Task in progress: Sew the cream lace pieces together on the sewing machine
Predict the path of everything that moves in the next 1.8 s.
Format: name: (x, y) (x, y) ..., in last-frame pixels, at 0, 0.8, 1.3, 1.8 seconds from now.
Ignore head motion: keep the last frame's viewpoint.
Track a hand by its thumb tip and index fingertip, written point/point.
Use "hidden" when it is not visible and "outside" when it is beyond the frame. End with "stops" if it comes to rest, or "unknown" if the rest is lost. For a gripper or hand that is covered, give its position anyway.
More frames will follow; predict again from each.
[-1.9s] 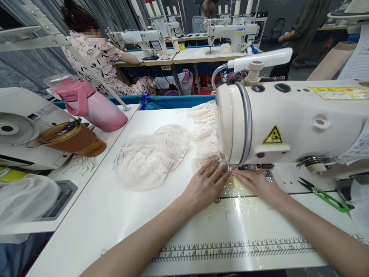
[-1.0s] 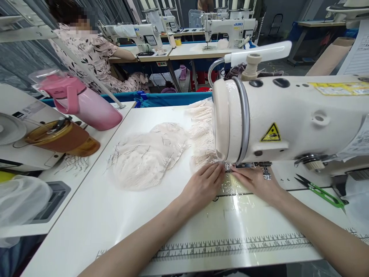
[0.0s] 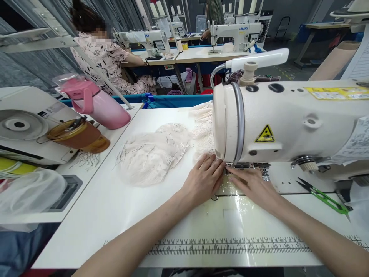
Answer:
cream lace piece: (144, 160) (139, 163) (149, 161) (196, 212)
left hand: (223, 177)/(225, 167) (173, 165)/(175, 167) (130, 163)/(134, 165) (192, 172)/(192, 180)
right hand: (233, 178)/(226, 167) (241, 177)/(239, 171) (242, 176)/(238, 170) (242, 170)/(239, 169)

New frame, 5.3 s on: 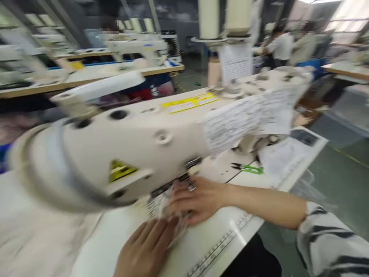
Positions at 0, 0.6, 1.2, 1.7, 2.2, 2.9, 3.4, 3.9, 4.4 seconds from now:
cream lace piece: (172, 215) (157, 216) (159, 209) (160, 208) (151, 212) (151, 206) (150, 205) (147, 206) (147, 203)
left hand: (167, 236)/(177, 224) (163, 228)/(164, 234) (164, 231)/(173, 215) (168, 223)/(174, 211) (159, 236)/(166, 225) (155, 228)/(164, 214) (166, 221)/(169, 201) (166, 217)/(168, 199) (153, 221)/(165, 207)
right hand: (180, 228)/(169, 216) (178, 222)/(173, 227) (178, 217)/(175, 217) (181, 205)/(177, 207) (172, 221)/(164, 227) (176, 209)/(169, 214) (180, 202)/(173, 204) (178, 198)/(172, 200) (178, 202)/(169, 206)

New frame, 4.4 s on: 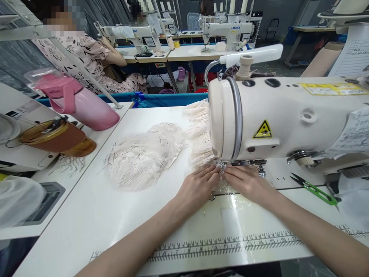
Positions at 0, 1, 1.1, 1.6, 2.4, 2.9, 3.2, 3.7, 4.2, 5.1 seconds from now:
cream lace piece: (210, 164) (208, 162) (208, 162) (208, 161) (207, 159) (207, 158) (207, 157) (206, 157) stops
left hand: (213, 180)/(222, 175) (219, 186)/(224, 171) (220, 186)/(224, 171) (221, 186)/(226, 170) (215, 184)/(223, 174) (213, 182)/(222, 172) (215, 181)/(220, 170) (219, 181)/(222, 169) (222, 181)/(224, 168) (221, 178)/(222, 167)
right hand: (232, 178)/(224, 176) (232, 180)/(227, 181) (232, 179)/(226, 181) (237, 174)/(231, 172) (233, 178)/(224, 175) (232, 178)/(223, 180) (234, 177)/(224, 177) (238, 172)/(228, 171) (238, 176)/(223, 169) (226, 180)/(226, 166)

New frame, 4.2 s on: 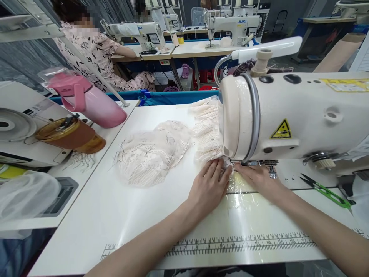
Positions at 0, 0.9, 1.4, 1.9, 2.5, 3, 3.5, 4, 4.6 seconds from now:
cream lace piece: (143, 158) (143, 158) (143, 158) (137, 165) (136, 167) (242, 213) (226, 196) (226, 190) (223, 187)
left hand: (229, 180)/(231, 167) (228, 177)/(229, 166) (229, 178)/(228, 164) (166, 175)/(164, 175) (111, 169)/(138, 161) (241, 209)/(241, 200) (231, 181)/(235, 168) (230, 176)/(233, 169) (226, 237)/(227, 197)
right hand: (245, 175)/(230, 168) (234, 179)/(233, 165) (246, 171)/(238, 167) (252, 174)/(241, 171) (246, 172)/(243, 168) (252, 178)/(240, 179) (250, 174)/(238, 174) stops

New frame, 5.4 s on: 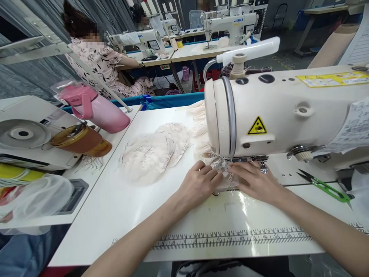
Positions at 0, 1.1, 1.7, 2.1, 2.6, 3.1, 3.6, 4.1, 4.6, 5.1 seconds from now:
cream lace piece: (219, 171) (220, 169) (218, 168) (214, 163) (212, 161) stops
left hand: (212, 173)/(218, 180) (218, 181)/(228, 167) (223, 180)/(231, 166) (220, 180)/(231, 171) (217, 177)/(225, 168) (223, 179)/(225, 167) (223, 181)/(225, 166) (224, 180)/(227, 166) (223, 179)/(228, 173) (217, 176)/(225, 173)

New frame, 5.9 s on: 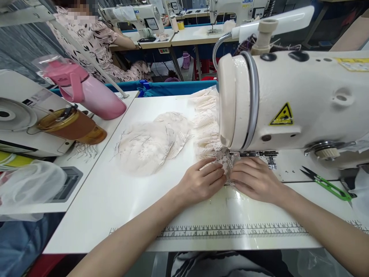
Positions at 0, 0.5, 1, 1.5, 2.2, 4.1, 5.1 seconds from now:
cream lace piece: (220, 159) (217, 157) (216, 157) (216, 156) (215, 155) (209, 147) (210, 148)
left hand: (226, 179)/(226, 179) (225, 182)/(234, 169) (215, 178)/(230, 162) (219, 178)/(230, 161) (226, 178)/(231, 160) (222, 171)/(229, 161) (222, 171)/(232, 162)
right hand: (235, 180)/(231, 179) (236, 181)/(231, 185) (230, 181)/(226, 185) (235, 177)/(229, 183) (239, 174)/(237, 177) (237, 166)/(232, 162) (238, 166)/(233, 160)

